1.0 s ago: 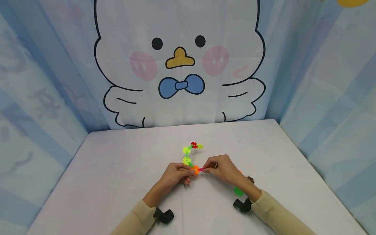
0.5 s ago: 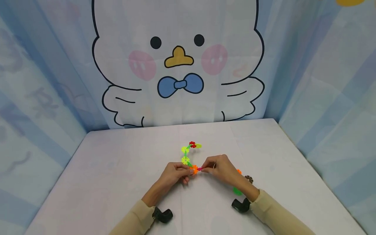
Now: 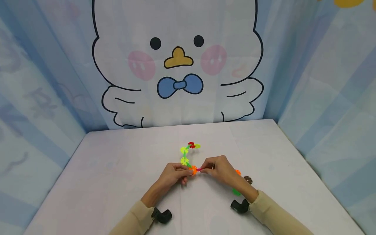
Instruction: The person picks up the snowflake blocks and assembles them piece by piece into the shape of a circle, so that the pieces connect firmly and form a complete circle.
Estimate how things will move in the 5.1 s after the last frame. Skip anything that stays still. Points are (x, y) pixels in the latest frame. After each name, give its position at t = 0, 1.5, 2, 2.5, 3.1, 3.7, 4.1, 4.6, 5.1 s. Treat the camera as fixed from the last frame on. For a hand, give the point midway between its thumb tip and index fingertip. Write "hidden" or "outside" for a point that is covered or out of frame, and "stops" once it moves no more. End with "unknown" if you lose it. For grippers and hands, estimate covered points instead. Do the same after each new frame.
yellow snowflake block: hidden (229, 179) (228, 177) (227, 177) (228, 177) (228, 177) (228, 178) (227, 178) (220, 174)
right hand: (201, 171) (220, 170) (227, 178) (227, 179) (227, 179) (228, 177) (228, 177) (228, 176) (221, 172)

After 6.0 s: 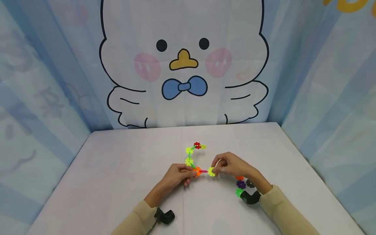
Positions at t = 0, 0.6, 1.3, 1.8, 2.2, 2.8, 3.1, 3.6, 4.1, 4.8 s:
curved chain of colorful snowflake blocks: (189, 159) (189, 160) (188, 160) (188, 160) (188, 160) (188, 160) (188, 159) (194, 155) (195, 151) (195, 151)
yellow snowflake block: (212, 172) (211, 172) (210, 172) (209, 172) (210, 173) (208, 174) (208, 173) (206, 174) (203, 173) (202, 174)
right hand: (214, 170) (212, 170) (212, 171) (211, 172) (211, 172) (210, 172) (210, 172) (208, 171) (206, 171) (212, 171)

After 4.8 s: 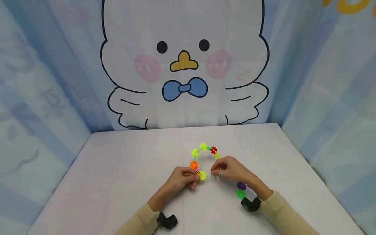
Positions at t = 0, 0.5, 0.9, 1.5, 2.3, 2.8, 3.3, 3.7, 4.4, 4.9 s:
orange snowflake block: hidden (240, 177) (239, 176) (239, 176) (239, 176) (239, 177) (239, 175) (240, 176) (227, 173) (215, 172)
right hand: (212, 172) (235, 173) (239, 176) (239, 177) (240, 176) (240, 177) (239, 175) (240, 173) (227, 171) (217, 170)

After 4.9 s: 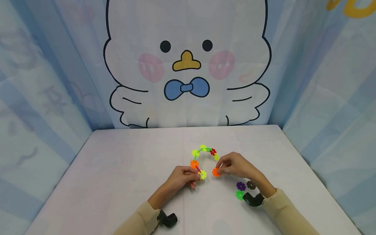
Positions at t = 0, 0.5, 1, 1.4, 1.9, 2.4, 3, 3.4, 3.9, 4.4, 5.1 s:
yellow snowflake block: (203, 174) (202, 174) (202, 174) (202, 174) (201, 172) (200, 170) stops
orange snowflake block: (216, 172) (211, 173) (210, 173) (208, 174) (207, 172) (205, 170) (204, 169) stops
left hand: (201, 176) (201, 176) (201, 175) (200, 176) (200, 174) (199, 172) stops
right hand: (218, 171) (213, 172) (212, 173) (211, 173) (211, 172) (208, 171) (206, 170) stops

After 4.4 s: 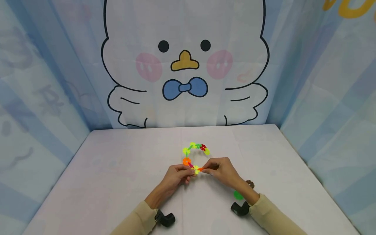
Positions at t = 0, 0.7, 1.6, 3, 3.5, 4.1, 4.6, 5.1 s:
curved chain of colorful snowflake blocks: (186, 151) (189, 150) (194, 148) (187, 145) stops
yellow snowflake block: (196, 170) (196, 168) (196, 168) (187, 165) stops
orange snowflake block: (201, 169) (201, 169) (201, 170) (193, 167) stops
dark brown snowflake block: (250, 184) (250, 184) (250, 184) (248, 183) (248, 183) (248, 184) (247, 180) (229, 173)
left hand: (195, 171) (196, 170) (196, 169) (189, 166) stops
right hand: (203, 170) (203, 170) (224, 173) (248, 185) (248, 185) (248, 184) (247, 178) (230, 172)

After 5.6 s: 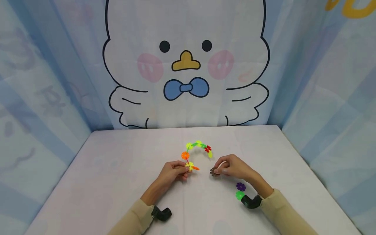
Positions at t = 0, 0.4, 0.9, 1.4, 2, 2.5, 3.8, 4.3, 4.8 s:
dark brown snowflake block: (214, 172) (205, 171) (202, 171) (201, 171) (201, 172) (200, 171) (199, 172) (200, 171) (199, 168)
right hand: (215, 170) (207, 169) (205, 169) (204, 170) (203, 171) (202, 170) (202, 170) (202, 170) (200, 167)

